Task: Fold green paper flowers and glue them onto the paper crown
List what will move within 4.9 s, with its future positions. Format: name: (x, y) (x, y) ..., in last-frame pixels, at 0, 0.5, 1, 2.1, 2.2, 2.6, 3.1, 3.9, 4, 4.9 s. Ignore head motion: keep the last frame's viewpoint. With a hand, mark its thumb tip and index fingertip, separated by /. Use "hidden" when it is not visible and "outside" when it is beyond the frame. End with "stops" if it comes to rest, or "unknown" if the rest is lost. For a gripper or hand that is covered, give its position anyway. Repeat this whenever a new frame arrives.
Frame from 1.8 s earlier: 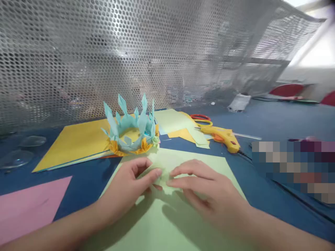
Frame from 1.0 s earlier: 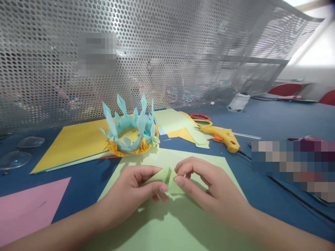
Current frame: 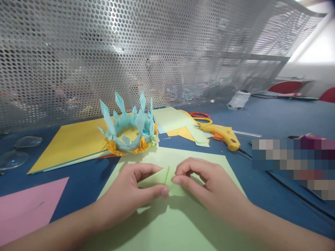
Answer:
small folded green paper: (166, 179) (167, 179) (165, 172) (171, 173) (171, 176) (171, 177) (167, 174) (167, 176) (168, 176) (166, 178)
left hand: (171, 190)/(171, 191) (168, 190)/(170, 189) (168, 177)/(158, 155) (163, 181)/(167, 161) (162, 178)/(163, 158) (170, 184)/(163, 192) (168, 178)/(161, 185) (170, 184)/(167, 180) (169, 182)/(167, 177) (166, 181)/(164, 185)
right hand: (176, 177)/(180, 186) (175, 179)/(174, 172) (169, 184)/(179, 176) (171, 183)/(161, 166) (168, 189)/(158, 157) (167, 192)/(166, 152) (182, 174)/(185, 165) (184, 174)/(182, 170) (186, 175)/(184, 167) (186, 173)/(175, 172)

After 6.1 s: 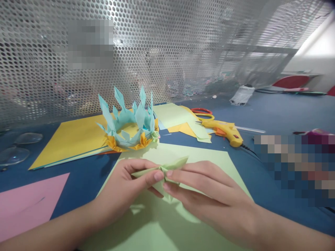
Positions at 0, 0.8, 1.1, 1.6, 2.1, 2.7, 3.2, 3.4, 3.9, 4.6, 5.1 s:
small folded green paper: (166, 175) (166, 185) (165, 184) (168, 184) (167, 186) (171, 177) (168, 177) (170, 179) (173, 182) (166, 180) (164, 175)
left hand: (169, 178)/(168, 180) (162, 180)/(161, 195) (162, 177)/(159, 189) (170, 187)/(167, 186) (169, 186)/(168, 183) (174, 184)/(168, 182) (173, 191)/(175, 199) (175, 194)/(170, 198) (167, 186)/(157, 206) (167, 173)/(171, 156) (165, 168)/(161, 171)
right hand: (179, 188)/(168, 183) (164, 193)/(170, 193) (167, 185)/(177, 202) (165, 198)/(178, 203) (168, 196)/(172, 202) (168, 188)/(168, 193) (169, 184)/(172, 193) (173, 177)/(181, 191) (171, 175)/(178, 181) (169, 196)/(170, 194) (187, 176)/(169, 180)

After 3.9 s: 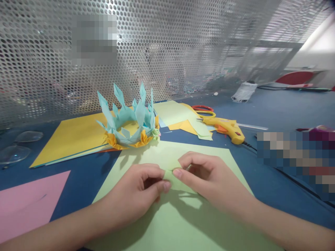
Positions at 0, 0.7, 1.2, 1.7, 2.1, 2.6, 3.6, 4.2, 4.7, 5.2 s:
small folded green paper: (174, 179) (167, 177) (165, 173) (168, 174) (168, 181) (169, 180) (169, 178) (168, 184) (165, 183) (173, 185)
left hand: (168, 183)/(158, 203) (168, 171)/(171, 153) (166, 166)/(161, 168) (167, 173)/(168, 174) (177, 199)/(168, 184) (174, 182)/(164, 185) (173, 178)/(170, 181) (174, 182)/(166, 185) (164, 171)/(155, 178) (170, 182)/(160, 181)
right hand: (171, 172)/(179, 178) (170, 193)/(171, 192) (188, 173)/(170, 178) (179, 179)/(173, 183) (178, 177)/(179, 185) (178, 178)/(178, 179) (175, 181)/(173, 177) (179, 183)/(168, 178) (172, 176)/(179, 188) (175, 174)/(176, 184)

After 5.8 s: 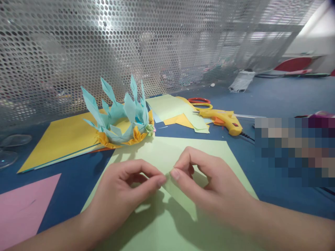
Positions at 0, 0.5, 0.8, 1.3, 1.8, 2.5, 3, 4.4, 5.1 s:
small folded green paper: (173, 186) (173, 188) (172, 185) (167, 160) (163, 170) (161, 177) (165, 173) (166, 175) (165, 177)
left hand: (164, 181)/(162, 186) (167, 184)/(163, 193) (169, 187)/(166, 185) (164, 169)/(155, 173) (165, 181)/(168, 153) (160, 169)/(164, 194) (161, 173)/(164, 191) (163, 179)/(164, 186) (159, 175)/(161, 184)
right hand: (176, 172)/(182, 184) (173, 174)/(179, 186) (169, 173)/(168, 184) (175, 165)/(175, 165) (184, 168)/(172, 177) (179, 173)/(170, 186) (174, 182)/(166, 187) (173, 179)/(166, 184) (169, 181)/(165, 187)

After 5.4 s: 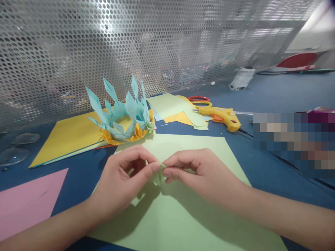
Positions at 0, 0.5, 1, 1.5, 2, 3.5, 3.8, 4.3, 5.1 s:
small folded green paper: (160, 172) (161, 167) (161, 165) (159, 170) (160, 168) (161, 177) (162, 172) (159, 180) (161, 159)
left hand: (157, 163)/(157, 172) (157, 163)/(159, 163) (158, 159)/(155, 161) (158, 165)/(155, 168) (157, 167)/(156, 174) (158, 163)/(161, 184) (166, 178)/(155, 191) (165, 178)/(162, 195) (160, 165)/(159, 172)
right hand: (164, 171)/(160, 178) (167, 166)/(159, 170) (165, 162)/(163, 155) (163, 167)/(160, 162) (165, 176)/(160, 166) (165, 171)/(170, 178) (167, 172)/(172, 180) (162, 175)/(164, 182) (170, 158)/(167, 155)

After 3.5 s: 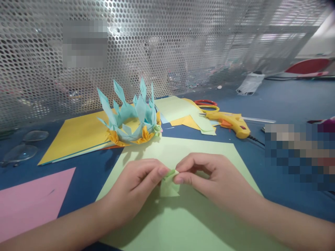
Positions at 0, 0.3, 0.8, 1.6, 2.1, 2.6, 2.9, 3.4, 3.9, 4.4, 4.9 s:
small folded green paper: (169, 182) (169, 177) (167, 185) (169, 163) (171, 162) (170, 166) (171, 164) (170, 166) (169, 170) (169, 162) (168, 162)
left hand: (167, 167)/(168, 189) (174, 183)/(162, 195) (173, 183)/(169, 200) (168, 169)/(167, 176) (173, 164)/(169, 175) (173, 167)/(166, 175) (174, 166)/(167, 175) (176, 169)/(164, 176) (179, 186)/(161, 181) (173, 163)/(170, 171) (172, 168)/(168, 174)
right hand: (173, 176)/(178, 183) (175, 177)/(180, 186) (171, 181)/(173, 187) (179, 163)/(176, 159) (179, 167)/(175, 154) (178, 170)/(179, 166) (179, 170)/(176, 159) (182, 166)/(180, 173) (181, 171)/(190, 169) (182, 163)/(176, 156) (182, 163)/(176, 157)

